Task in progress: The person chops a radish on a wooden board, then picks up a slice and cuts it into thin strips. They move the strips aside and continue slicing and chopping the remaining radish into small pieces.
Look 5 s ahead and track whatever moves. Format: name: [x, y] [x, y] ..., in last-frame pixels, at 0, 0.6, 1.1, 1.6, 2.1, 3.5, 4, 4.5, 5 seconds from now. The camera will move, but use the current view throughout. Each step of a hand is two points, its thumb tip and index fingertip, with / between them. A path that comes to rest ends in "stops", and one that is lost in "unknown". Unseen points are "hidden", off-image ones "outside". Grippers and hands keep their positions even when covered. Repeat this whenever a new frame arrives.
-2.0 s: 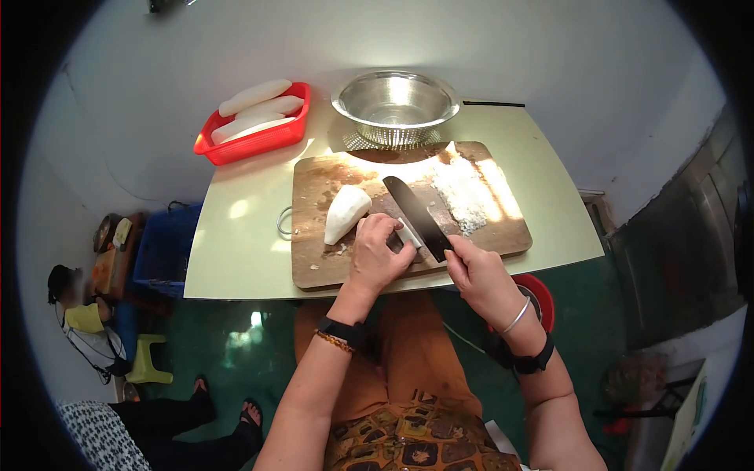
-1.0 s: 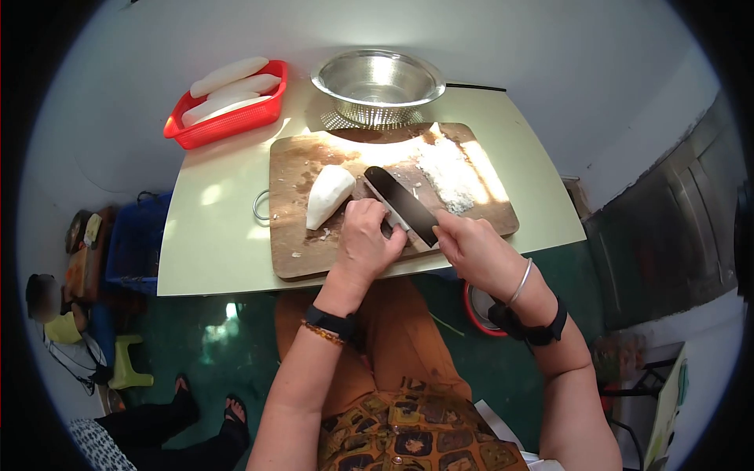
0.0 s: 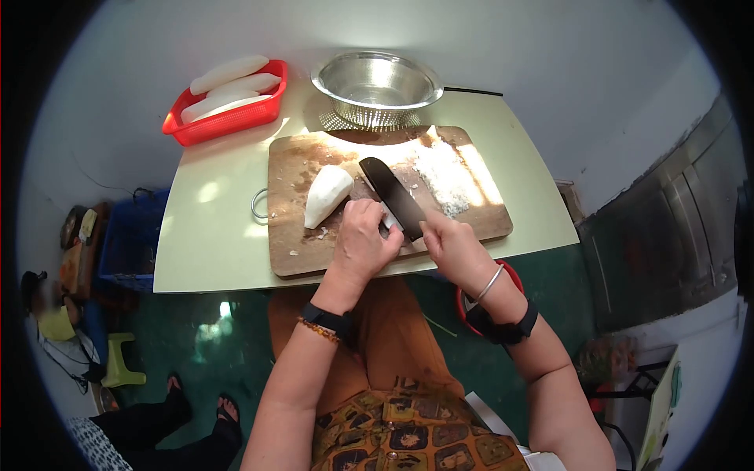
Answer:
right hand: [423, 227]/[429, 229] [429, 233]/[434, 233] [428, 236]/[434, 235] [412, 225]/[417, 220] [425, 229]/[421, 221] [422, 233]/[427, 229] [425, 238]/[432, 235] [419, 217]/[417, 218] [420, 229]/[422, 223]

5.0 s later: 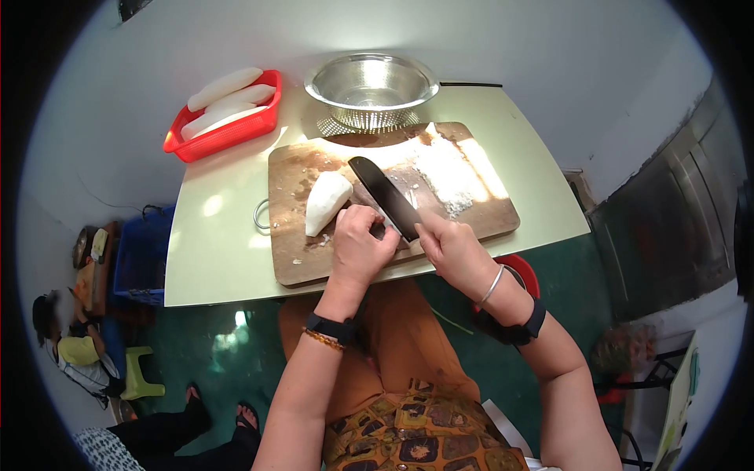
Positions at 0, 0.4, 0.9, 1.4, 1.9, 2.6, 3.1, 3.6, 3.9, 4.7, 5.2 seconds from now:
kitchen knife with dark handle: [395, 206] [393, 207] [388, 207] [389, 187] [392, 206] [392, 209] [372, 189] [398, 192] [395, 206] [385, 207] [394, 198]
right hand: [420, 230]/[422, 224] [418, 230]/[420, 224] [414, 230]/[415, 222] [407, 212]/[406, 204] [416, 230]/[416, 220] [417, 231]/[419, 224] [393, 214]/[399, 210] [419, 224]/[422, 220] [416, 230]/[422, 228] [406, 233]/[413, 231] [413, 215]/[418, 229]

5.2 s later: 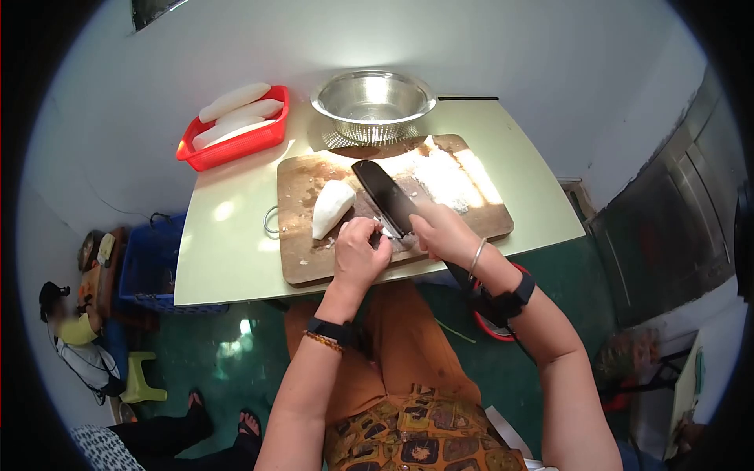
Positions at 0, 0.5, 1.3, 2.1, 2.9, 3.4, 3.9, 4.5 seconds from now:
left hand: [381, 232]/[378, 224] [379, 229]/[376, 227] [381, 231]/[377, 231] [379, 232]/[376, 233] [377, 230]/[375, 232] [377, 231]/[375, 231] [380, 231]/[376, 232] [374, 225]/[371, 208]
right hand: [411, 218]/[416, 231] [407, 225]/[417, 226] [394, 217]/[403, 222] [401, 226]/[409, 231] [399, 223]/[407, 229] [400, 225]/[408, 231] [399, 210]/[402, 224] [419, 211]/[415, 226]

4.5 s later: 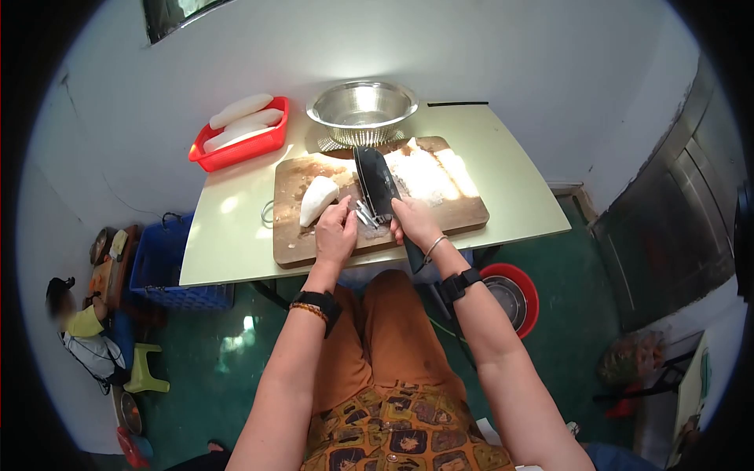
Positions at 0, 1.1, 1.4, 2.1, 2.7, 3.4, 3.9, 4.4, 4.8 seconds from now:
kitchen knife with dark handle: [382, 194] [379, 183] [377, 187] [377, 186] [376, 186] [375, 189] [381, 182] [390, 180] [401, 175]
white radish slices and strips: [366, 217] [370, 199] [367, 203] [366, 202] [366, 201] [363, 200] [363, 193] [371, 194] [379, 205]
left hand: [353, 214]/[351, 200] [340, 169]/[376, 173] [339, 176]/[372, 180] [339, 171]/[371, 169] [343, 165]/[375, 165] [340, 166]/[364, 164] [344, 169]/[369, 164] [355, 162]/[368, 166] [366, 181]/[369, 179]
right hand: [393, 202]/[389, 216] [398, 194]/[394, 208] [395, 195]/[390, 207] [395, 196]/[392, 208] [394, 197]/[391, 208] [395, 197]/[392, 208] [398, 194]/[395, 206] [402, 191]/[399, 201] [410, 183]/[404, 193]

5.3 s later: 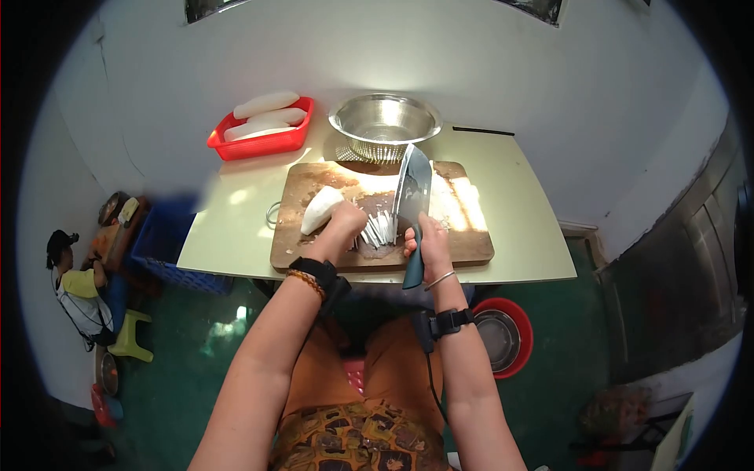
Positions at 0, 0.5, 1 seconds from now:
left hand: [362, 219]/[363, 222] [405, 227]/[356, 212] [390, 232]/[372, 207]

